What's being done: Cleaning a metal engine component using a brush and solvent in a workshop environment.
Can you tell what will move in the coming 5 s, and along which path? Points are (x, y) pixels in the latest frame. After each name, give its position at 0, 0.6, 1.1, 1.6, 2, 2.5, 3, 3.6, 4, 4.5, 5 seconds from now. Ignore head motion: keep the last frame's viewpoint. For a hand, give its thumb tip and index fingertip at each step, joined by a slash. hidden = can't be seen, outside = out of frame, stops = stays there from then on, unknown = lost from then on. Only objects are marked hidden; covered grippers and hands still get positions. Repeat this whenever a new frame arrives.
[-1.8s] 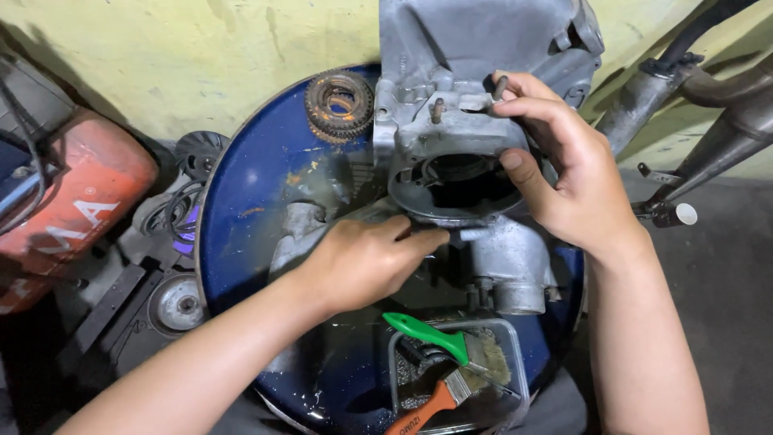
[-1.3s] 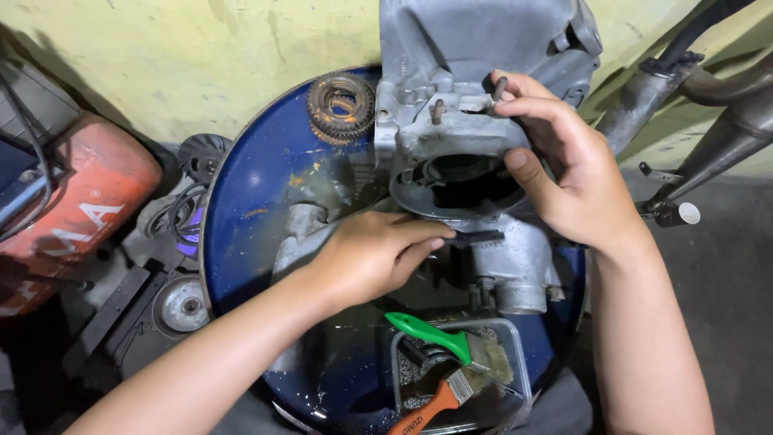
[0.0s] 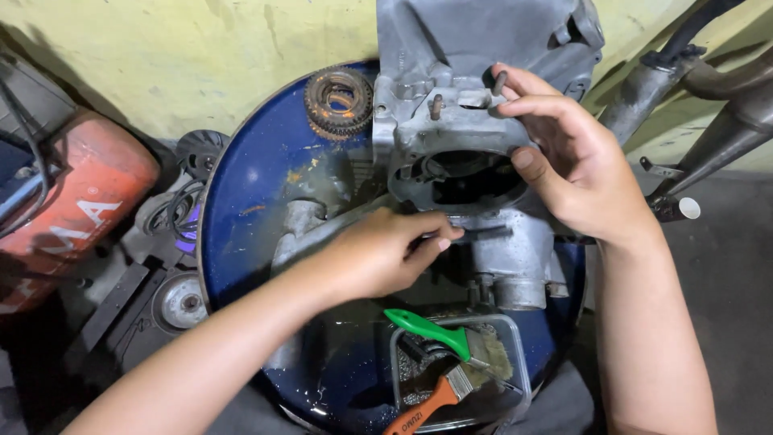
small black scrubbing brush: (473, 233) (466, 219) (468, 220) (476, 242) (472, 222) (479, 229) (463, 229) (456, 236) (477, 224) (421, 230) (398, 227)
left hand: (444, 243)/(441, 246) (435, 237)/(453, 219) (428, 238)/(461, 221) (441, 247)/(470, 244) (429, 234)/(461, 220) (431, 274)/(472, 235) (429, 279)/(459, 249) (407, 275)/(441, 238) (424, 268)/(463, 244) (381, 267)/(386, 260) (375, 235)/(359, 246)

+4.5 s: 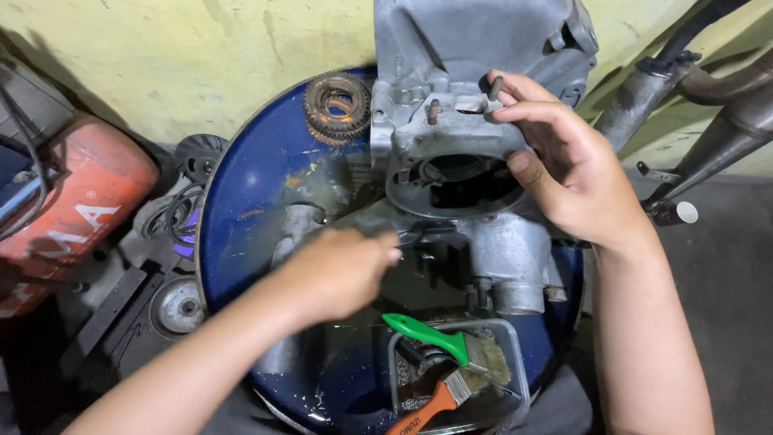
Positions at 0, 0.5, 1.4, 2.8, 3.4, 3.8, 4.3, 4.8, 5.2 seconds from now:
small black scrubbing brush: (418, 233) (395, 230) (419, 228) (425, 229) (412, 226) (417, 223) (435, 242) (456, 255) (435, 237)
left hand: (378, 270)/(383, 264) (372, 238)/(356, 249) (403, 237)/(388, 238) (387, 250)/(415, 227) (355, 248)/(397, 229) (365, 244)/(406, 219) (398, 246)/(422, 240) (427, 260)/(442, 254) (404, 238)/(424, 231)

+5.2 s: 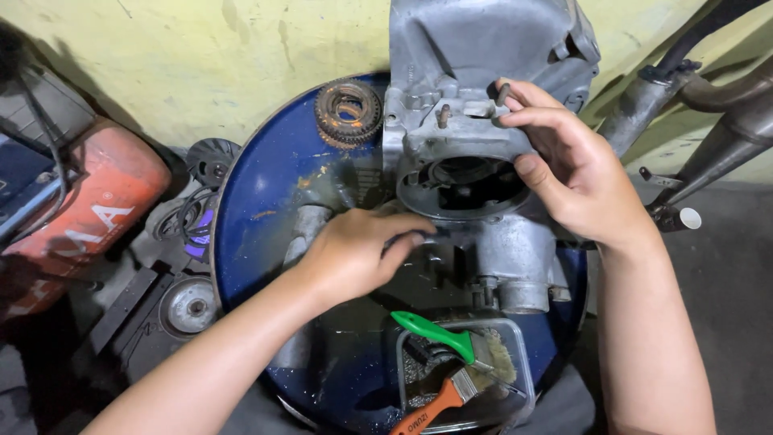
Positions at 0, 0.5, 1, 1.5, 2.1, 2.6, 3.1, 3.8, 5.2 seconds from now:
small black scrubbing brush: (442, 236) (441, 226) (437, 232) (427, 232) (380, 221) (409, 223) (428, 225) (409, 221) (439, 230)
left hand: (412, 236)/(432, 229) (391, 241)/(425, 227) (410, 240)/(402, 239) (395, 243)/(388, 243) (360, 216)/(351, 231) (393, 217)/(382, 231) (391, 226)/(376, 243) (386, 224)/(376, 231) (397, 244)/(400, 252)

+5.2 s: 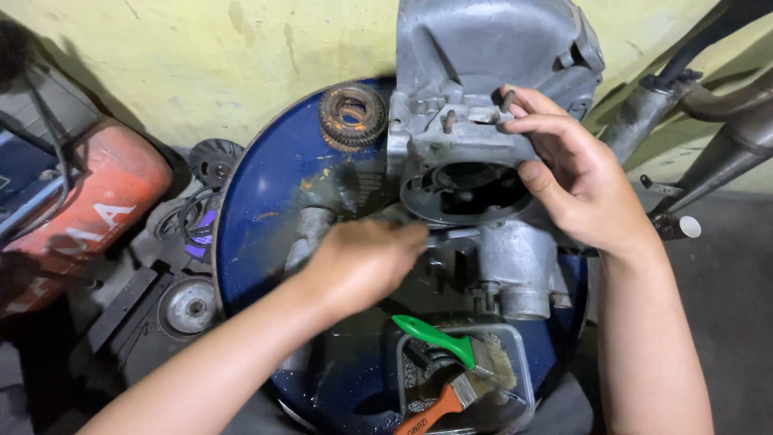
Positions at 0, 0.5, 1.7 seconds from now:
small black scrubbing brush: (441, 236) (433, 234) (420, 231)
left hand: (399, 249)/(402, 257) (377, 244)/(396, 249) (400, 228)/(390, 250)

